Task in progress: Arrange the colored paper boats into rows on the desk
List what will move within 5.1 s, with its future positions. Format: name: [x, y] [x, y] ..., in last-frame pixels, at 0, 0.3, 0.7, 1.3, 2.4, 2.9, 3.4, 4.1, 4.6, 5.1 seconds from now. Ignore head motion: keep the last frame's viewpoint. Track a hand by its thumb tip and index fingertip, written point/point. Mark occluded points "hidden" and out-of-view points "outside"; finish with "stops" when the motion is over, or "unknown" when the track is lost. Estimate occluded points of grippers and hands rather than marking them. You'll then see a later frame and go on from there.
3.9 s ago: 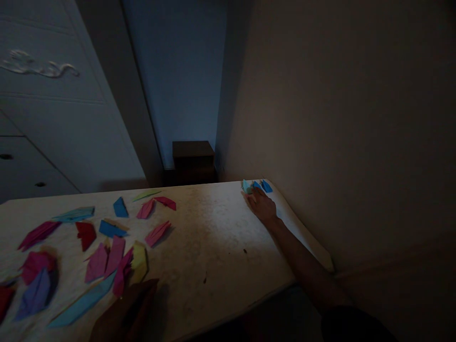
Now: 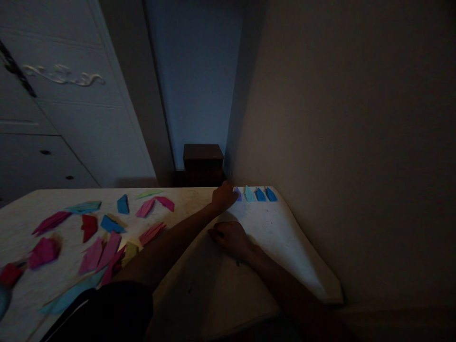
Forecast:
magenta paper boat: [43, 253] [43, 253] [43, 253] [43, 253] [52, 256] [56, 247] [106, 224] [214, 200] [227, 195] [228, 194]
left hand: [238, 193]/[235, 187] [240, 199]/[239, 194] [218, 219]/[221, 220] [166, 297]/[167, 301] [174, 294]/[179, 290] [173, 296]/[179, 296] [174, 290]/[178, 294] [170, 287]/[172, 297] stops
right hand: [209, 231]/[215, 240] [211, 231]/[216, 239] [213, 232]/[218, 242] [208, 231]/[223, 241] [47, 270]/[38, 255] [53, 253]/[54, 251] [103, 223]/[113, 221] [214, 206]/[212, 202] [225, 206]/[226, 200] [220, 212]/[224, 203]

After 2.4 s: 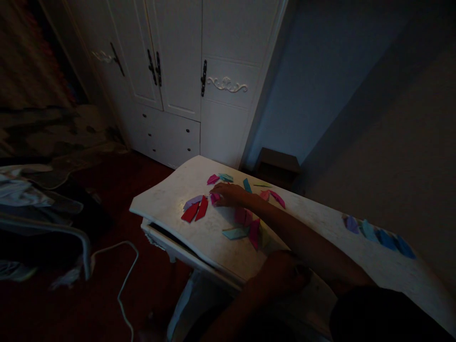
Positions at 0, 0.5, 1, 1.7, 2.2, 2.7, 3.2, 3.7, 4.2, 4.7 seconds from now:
magenta paper boat: [214, 198] [219, 194] [262, 195] [324, 214] [337, 215] [341, 214] stops
left hand: [308, 276]/[306, 275] [307, 277]/[308, 280] [310, 273]/[307, 278] [309, 268]/[305, 277] [310, 267]/[303, 276] [309, 267]/[302, 275] [310, 266]/[302, 275] [306, 263]/[301, 272] [244, 213]/[234, 207] [244, 213]/[238, 205]
right hand: [215, 205]/[210, 194] [223, 197]/[218, 195] [276, 195]/[268, 195] [331, 220]/[324, 215] [339, 225]/[335, 219] [336, 229]/[336, 221] [326, 235]/[322, 229] [314, 252]/[309, 258] [307, 261]/[303, 271] [308, 263]/[299, 265]

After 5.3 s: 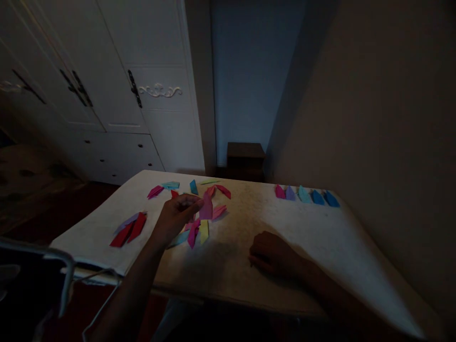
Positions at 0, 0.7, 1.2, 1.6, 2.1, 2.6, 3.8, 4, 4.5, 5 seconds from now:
pink paper boat: [206, 206] [318, 206] [337, 212] [341, 214] stops
pink paper boat: [219, 211] [219, 211] [219, 211] [219, 211] [219, 211] [219, 211] [212, 210] [225, 210] [298, 214] [323, 217]
left hand: [205, 202]/[201, 205] [314, 205]/[312, 206] [332, 210]/[332, 209] [335, 209]/[333, 213] [323, 219]/[324, 221] [253, 224]/[243, 237] [218, 246]/[210, 263] [218, 246]/[209, 262] [227, 248]/[217, 262] [228, 251]/[220, 262]
right hand: [251, 257]/[253, 260] [243, 259]/[245, 256] [243, 251]/[237, 243] [243, 250]/[238, 245] [242, 244]/[234, 232] [247, 246]/[245, 249] [220, 207]/[221, 208] [234, 207]/[234, 207] [306, 206]/[299, 208] [331, 208]/[321, 202]

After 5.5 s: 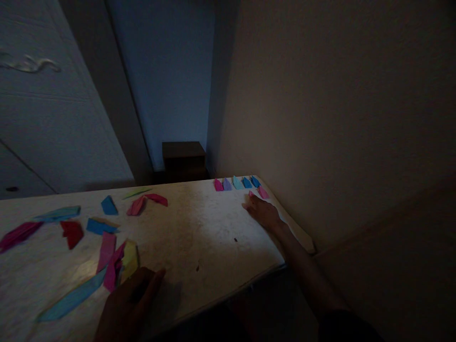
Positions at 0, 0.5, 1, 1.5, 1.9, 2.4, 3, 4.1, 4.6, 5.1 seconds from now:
pink paper boat: [136, 206] [136, 206] [136, 206] [136, 206] [137, 205] [134, 207] [159, 204] [243, 198] [245, 198] [247, 195]
left hand: [165, 273]/[159, 290] [165, 275]/[160, 289] [156, 271]/[146, 296] [143, 208]/[140, 210] [139, 208]/[137, 202] [135, 208]/[134, 203] [164, 209]/[162, 200] [240, 196]/[239, 188] [248, 204]/[249, 199] [247, 199]/[249, 191]
right hand: [245, 204]/[250, 194] [247, 201]/[252, 192] [216, 211]/[223, 224] [213, 221]/[219, 231] [212, 224]/[209, 228] [214, 225]/[212, 228] [216, 226]/[213, 227] [217, 231]/[211, 229] stops

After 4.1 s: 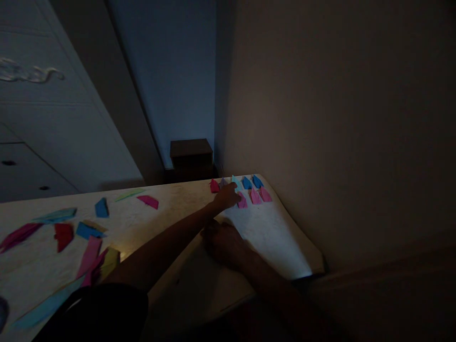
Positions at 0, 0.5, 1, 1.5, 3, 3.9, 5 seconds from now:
magenta paper boat: [19, 236] [19, 236] [19, 236] [19, 236] [19, 236] [15, 243] [62, 238]
left hand: [239, 198]/[238, 189] [246, 208]/[248, 202] [245, 202]/[248, 193] [197, 243]/[205, 235] [178, 287]/[175, 286] [175, 289]/[178, 283] [165, 292]/[170, 287]
right hand: [206, 239]/[201, 236] [206, 241]/[202, 236] [206, 242]/[203, 237] [209, 239]/[203, 237] [83, 248]/[75, 245] [32, 249]/[15, 248] [57, 249]/[54, 238]

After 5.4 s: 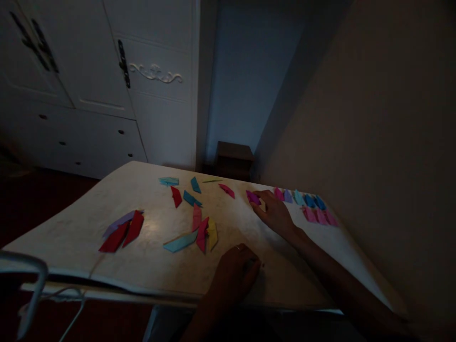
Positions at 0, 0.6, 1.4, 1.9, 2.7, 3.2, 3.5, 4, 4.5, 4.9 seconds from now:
magenta paper boat: [253, 198] [293, 211] [293, 208] [296, 213] stops
red paper boat: [114, 238] [114, 238] [114, 238] [114, 238] [114, 238] [114, 238] [114, 238] [114, 238] [123, 240] [123, 242]
left hand: [257, 261]/[260, 265] [258, 259]/[259, 266] [258, 260]/[259, 266] [257, 259]/[258, 266] [212, 228]/[211, 224] [202, 244]/[200, 235] [185, 238]/[184, 230] [116, 233]/[116, 230] [118, 237]/[113, 232] [122, 252]/[115, 251]
right hand: [254, 203]/[252, 194] [291, 213]/[295, 206] [284, 216]/[288, 207] [270, 229]/[268, 231] [271, 227]/[266, 225] [272, 229]/[266, 224] [273, 230]/[265, 227] stops

